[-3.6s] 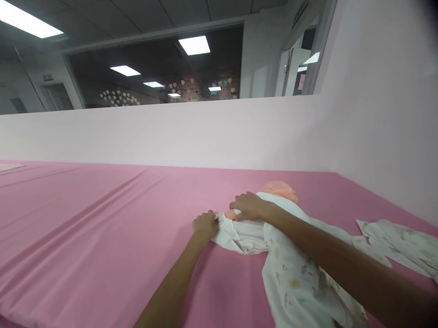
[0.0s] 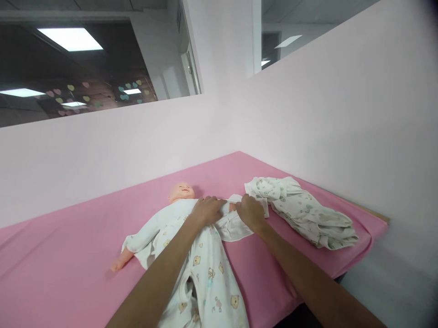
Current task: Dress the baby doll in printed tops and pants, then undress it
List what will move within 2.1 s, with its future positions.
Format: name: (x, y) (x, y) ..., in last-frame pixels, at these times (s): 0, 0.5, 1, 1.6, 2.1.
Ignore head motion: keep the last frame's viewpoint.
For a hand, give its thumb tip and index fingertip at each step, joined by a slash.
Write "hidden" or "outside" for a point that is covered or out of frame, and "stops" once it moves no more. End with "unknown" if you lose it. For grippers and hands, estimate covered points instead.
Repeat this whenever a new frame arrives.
yellow-print baby top: (237, 224) (237, 224) (235, 224) (227, 228) (240, 222)
left hand: (219, 213)/(228, 204) (224, 213)/(227, 204) (225, 204)/(225, 197) (201, 202)/(201, 199) (162, 223)/(161, 233)
right hand: (242, 202)/(242, 204) (242, 198)/(242, 203) (234, 198)/(236, 201) (221, 208)/(223, 216) (196, 209)/(191, 218)

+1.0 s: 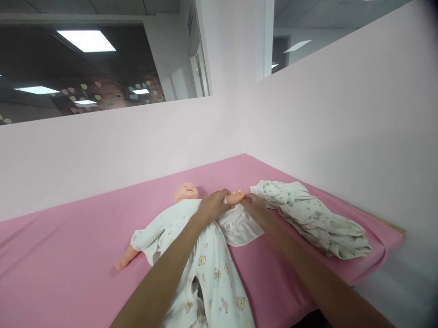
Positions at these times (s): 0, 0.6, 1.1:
left hand: (232, 206)/(231, 199) (208, 202)/(208, 199) (169, 221)/(167, 231)
right hand: (240, 200)/(242, 203) (228, 209)/(229, 217) (202, 209)/(197, 218)

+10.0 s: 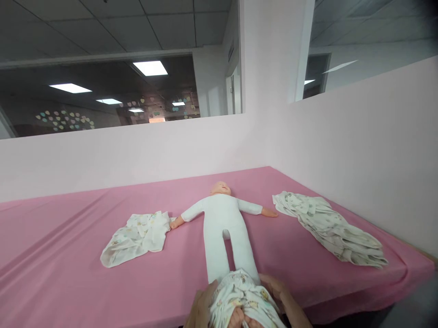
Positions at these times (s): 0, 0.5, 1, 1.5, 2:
yellow-print baby pants: hidden hidden hidden (244, 239) (246, 178)

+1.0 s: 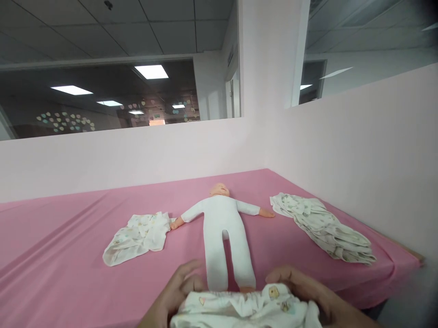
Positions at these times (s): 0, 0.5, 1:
yellow-print baby pants: hidden (241, 234) (243, 179)

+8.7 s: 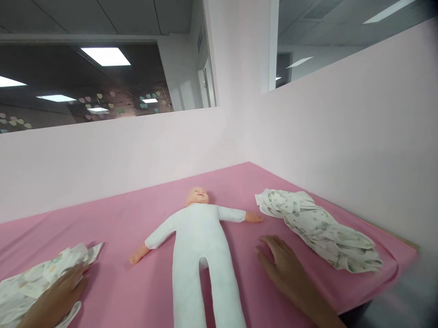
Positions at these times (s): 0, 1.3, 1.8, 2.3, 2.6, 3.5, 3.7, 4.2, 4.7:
green-print baby pants: (335, 239) (327, 235) (393, 241) (365, 248) stops
white green-print baby top: (277, 202) (277, 202) (277, 202) (276, 203) (273, 202) hidden hidden outside outside
right hand: (263, 250)/(259, 241) (321, 215)/(329, 216) (345, 227)/(328, 223) (287, 215)/(280, 202) (281, 201)/(278, 198) outside outside (248, 239)/(256, 246) unknown

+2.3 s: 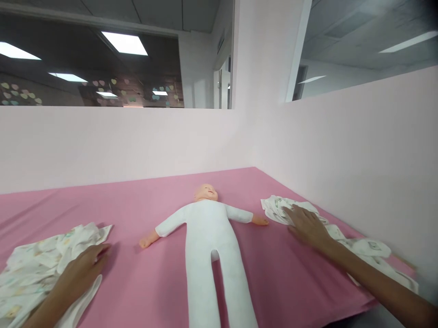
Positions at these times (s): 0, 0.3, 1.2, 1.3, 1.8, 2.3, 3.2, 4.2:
white green-print baby top: (284, 209) (280, 207) outside outside (204, 325) outside outside hidden
left hand: (107, 249)/(111, 247) (105, 251)/(110, 249) outside/(236, 279) (182, 295)/(209, 259) (136, 288)/(152, 257) outside/(114, 300) (184, 321)/(190, 307) unknown
right hand: (293, 221)/(286, 209) (287, 207)/(284, 204) (204, 283)/(224, 300) (221, 303)/(242, 327) (266, 235)/(272, 243) unknown

